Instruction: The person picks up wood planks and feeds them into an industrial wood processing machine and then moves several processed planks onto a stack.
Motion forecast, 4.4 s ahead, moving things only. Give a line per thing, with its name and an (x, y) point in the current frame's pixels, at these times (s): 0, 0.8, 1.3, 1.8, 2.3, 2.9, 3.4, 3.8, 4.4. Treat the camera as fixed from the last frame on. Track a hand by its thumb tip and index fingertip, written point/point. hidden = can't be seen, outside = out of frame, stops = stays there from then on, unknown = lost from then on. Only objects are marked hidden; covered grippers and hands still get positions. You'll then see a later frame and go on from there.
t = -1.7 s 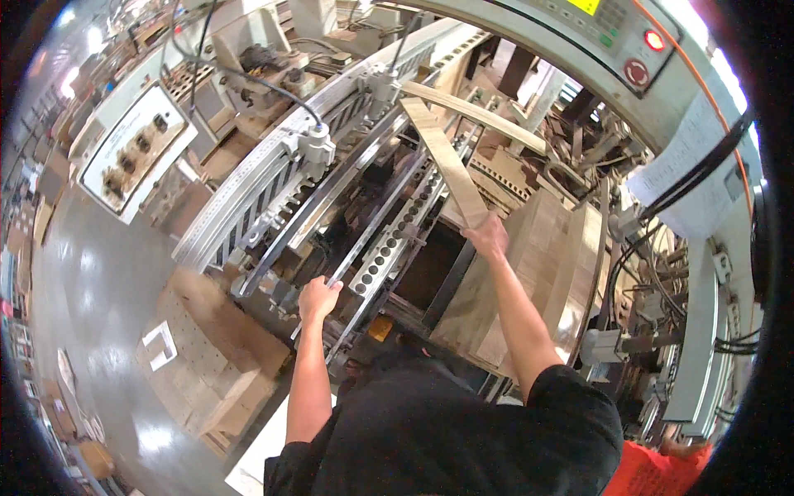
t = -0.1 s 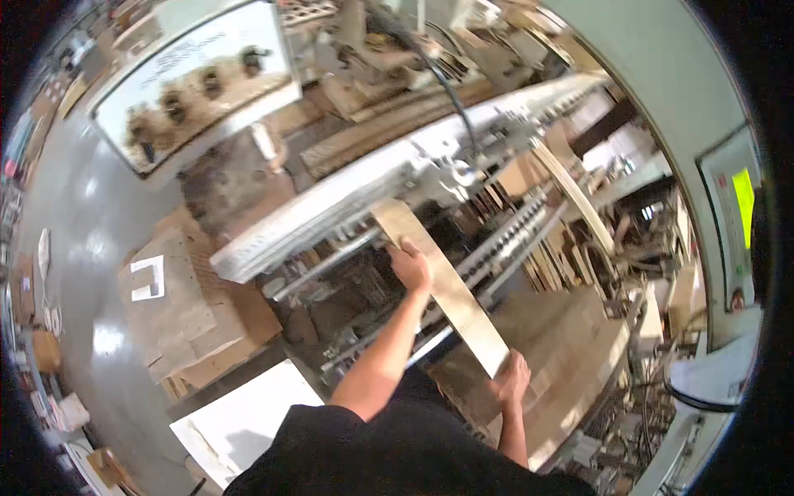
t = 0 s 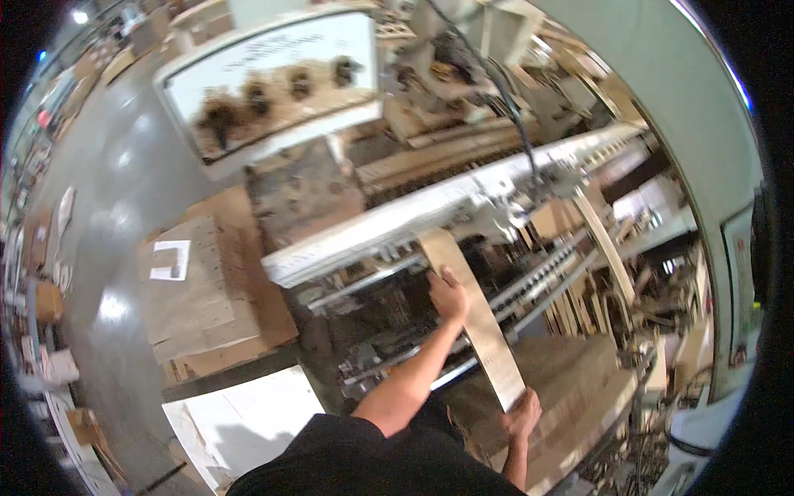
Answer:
light wood plank: (476, 319) (482, 318) (475, 313) (477, 304) (488, 302) (497, 313) (579, 366) (530, 289) (473, 328)
left hand: (446, 266)/(441, 274) (450, 263)/(446, 272) (442, 258)/(428, 259) (417, 341)/(404, 333) (420, 341)/(410, 329) (453, 361)/(446, 314) (578, 378)/(613, 364) (545, 350)/(549, 322) (443, 269)/(436, 268)
right hand: (502, 410)/(525, 390) (515, 400)/(523, 395) (503, 402)/(522, 383) (505, 393)/(524, 376) (516, 389)/(537, 377) (546, 398)/(540, 385) (562, 428)/(593, 400) (506, 398)/(562, 373) (489, 400)/(518, 376)

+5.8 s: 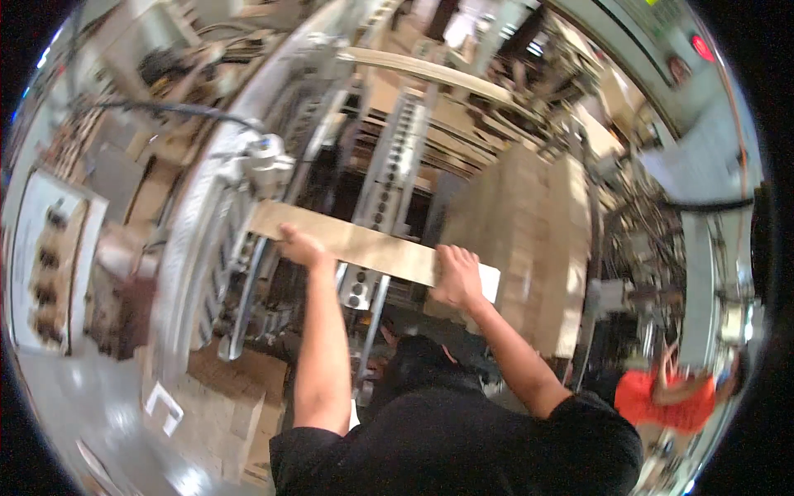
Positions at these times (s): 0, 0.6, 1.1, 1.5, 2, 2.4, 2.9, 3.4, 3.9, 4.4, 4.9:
light wood plank: (366, 248) (353, 254) (360, 255) (360, 247) (355, 246) (433, 285) (568, 239) (555, 242) (555, 239) (547, 250) (547, 250)
left hand: (281, 225)/(287, 231) (258, 226)/(259, 242) (325, 290)/(307, 282) (322, 301)/(304, 306) (326, 299)/(305, 305) (317, 299)/(298, 305) (301, 295)/(292, 298) (301, 295)/(291, 303) (301, 296)/(292, 304) (296, 292)/(293, 299) (297, 291)/(293, 297)
right hand: (440, 279)/(441, 251) (424, 282)/(426, 254) (421, 281)/(424, 255) (428, 278)/(427, 248) (423, 290)/(421, 244) (504, 336)/(513, 290) (562, 316)/(590, 304) (546, 296)/(576, 287) (551, 284)/(584, 274) (503, 207)/(526, 207) (500, 212)/(523, 208)

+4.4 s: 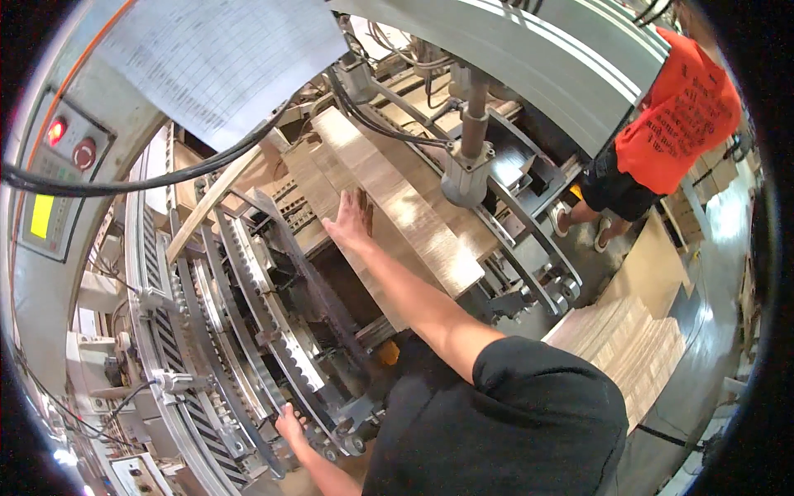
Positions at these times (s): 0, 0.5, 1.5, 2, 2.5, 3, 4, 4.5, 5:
left hand: (287, 404)/(291, 409) (286, 404)/(289, 408) (429, 440)/(439, 435) (471, 450)/(476, 433) (476, 487)/(475, 475) (519, 492)/(516, 482) (576, 466)/(568, 470) (567, 450)/(553, 441) (575, 443)/(565, 439)
right hand: (324, 222)/(347, 193) (336, 221)/(351, 192) (301, 218)/(309, 193) (310, 454)/(305, 446) (376, 438)/(375, 429) outside outside (557, 467)/(545, 464) (558, 462)/(551, 456)

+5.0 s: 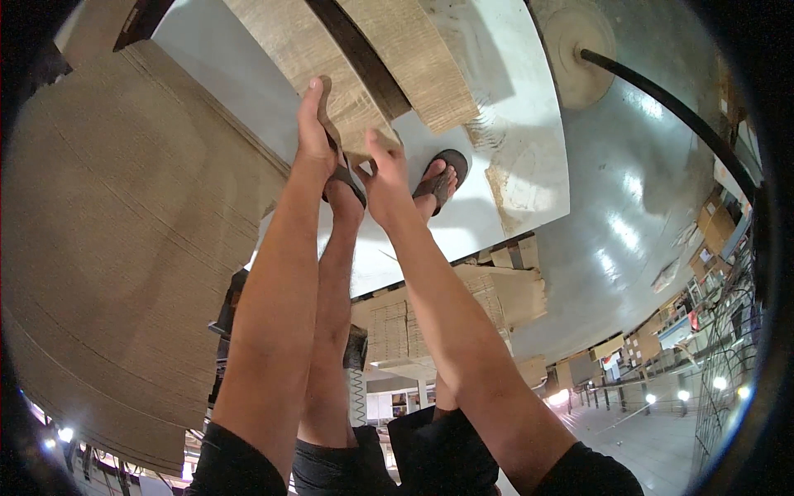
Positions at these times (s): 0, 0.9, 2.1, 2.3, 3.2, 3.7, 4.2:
bundle of wood planks: (320, 72) (450, 314) outside outside (249, 495) (219, 458) (220, 465)
left hand: (315, 77)/(327, 78) (396, 224)/(436, 205) outside outside/(332, 492) outside/(232, 470) (206, 469)/(206, 449) (214, 457)/(221, 463)
right hand: (381, 130)/(374, 124) (527, 415)/(559, 372) unknown

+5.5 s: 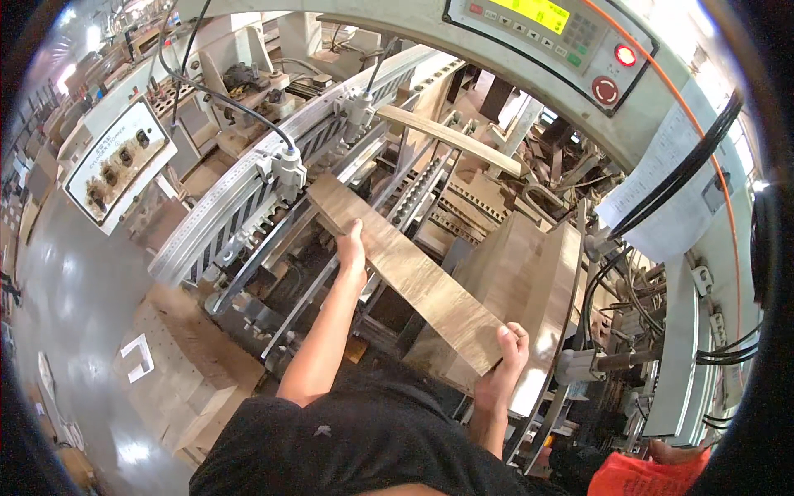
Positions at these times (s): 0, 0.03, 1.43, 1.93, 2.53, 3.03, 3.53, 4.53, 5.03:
bundle of wood planks: (409, 270) (412, 271) (422, 191) stops
light wood plank: hidden hidden hidden hidden (438, 239) (350, 295) (359, 262) (364, 258) (356, 255)
left hand: (360, 220)/(362, 222) (364, 218)/(367, 219) (322, 271)/(308, 261) (314, 326)/(288, 308) (323, 325)/(294, 305) (298, 243)/(304, 247) (306, 228)/(310, 241) (309, 223)/(314, 235) (321, 274)/(317, 290)
right hand: (509, 332)/(508, 326) (511, 329)/(509, 323) (469, 250)/(464, 253) (438, 241)/(468, 229) (452, 340)/(484, 316) (414, 378)/(431, 342) (440, 327)/(452, 296) (445, 320)/(455, 293) (437, 312)/(444, 289)

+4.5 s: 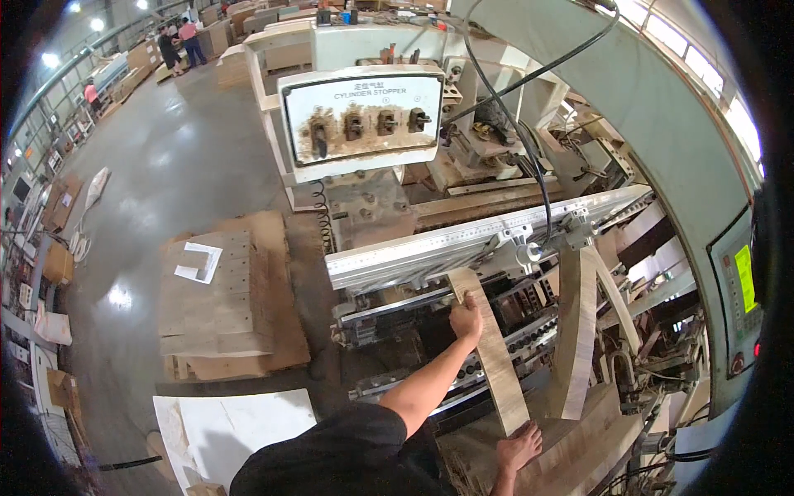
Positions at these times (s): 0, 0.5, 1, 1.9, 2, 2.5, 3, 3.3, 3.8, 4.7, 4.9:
light wood plank: (491, 351) (488, 345) (488, 347) (493, 349) (494, 350) (517, 375) (640, 357) (484, 357) stops
left hand: (468, 291)/(461, 302) (451, 344)/(434, 351) (405, 356)/(382, 370) (409, 354)/(392, 369) (409, 356)/(392, 369) (498, 394)/(518, 363) (628, 400)/(632, 359) (481, 323)/(477, 322) (465, 300)/(456, 307) (460, 296)/(452, 302) (452, 290)/(447, 301)
right hand: (511, 437)/(534, 421) (513, 429)/(531, 414) (506, 425)/(530, 410) (530, 428)/(533, 430) (528, 429)/(527, 429) (551, 466)/(559, 448) (490, 443)/(546, 426) (467, 459)/(506, 448) (484, 447)/(520, 432) (500, 436)/(525, 420) (499, 433)/(520, 417)

